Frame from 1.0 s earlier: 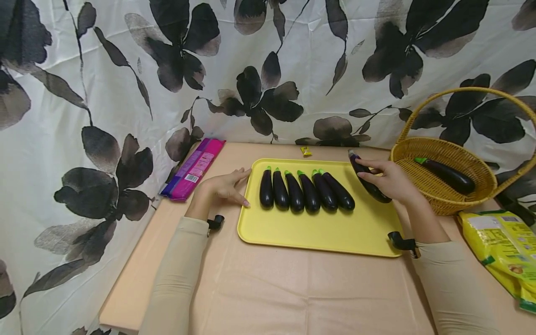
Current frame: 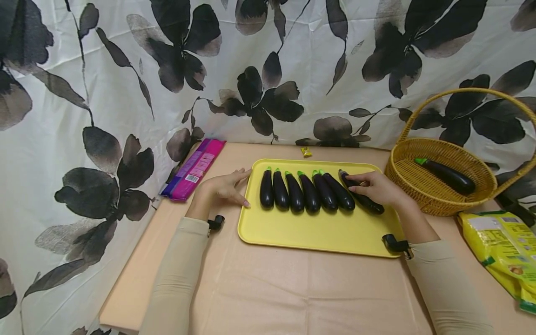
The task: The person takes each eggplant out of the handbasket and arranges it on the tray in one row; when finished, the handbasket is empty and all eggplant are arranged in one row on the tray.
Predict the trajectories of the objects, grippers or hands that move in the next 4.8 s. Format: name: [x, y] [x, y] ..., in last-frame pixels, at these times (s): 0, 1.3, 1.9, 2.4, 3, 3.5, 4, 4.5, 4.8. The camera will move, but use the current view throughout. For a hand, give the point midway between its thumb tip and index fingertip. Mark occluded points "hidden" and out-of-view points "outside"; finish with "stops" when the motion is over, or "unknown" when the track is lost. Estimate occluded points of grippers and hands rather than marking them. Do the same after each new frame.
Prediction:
dark purple eggplant with green stem: [448, 176] [448, 176] [448, 176] [448, 176] [448, 176] [448, 176] [444, 173] [442, 174] [435, 176]
right hand: [348, 182] [349, 179] [369, 159] [389, 150] [412, 151] [428, 154] [435, 157] [433, 161] [428, 165]

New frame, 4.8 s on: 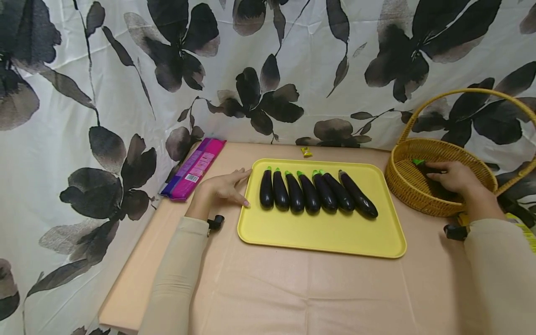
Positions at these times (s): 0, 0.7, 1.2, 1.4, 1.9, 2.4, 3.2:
dark purple eggplant with green stem: [435, 180] [433, 179] [432, 169] [429, 165] [422, 164] [402, 165] [378, 182]
right hand: [429, 167] [428, 166] [427, 154] [427, 151] [419, 150] [400, 151] [370, 168]

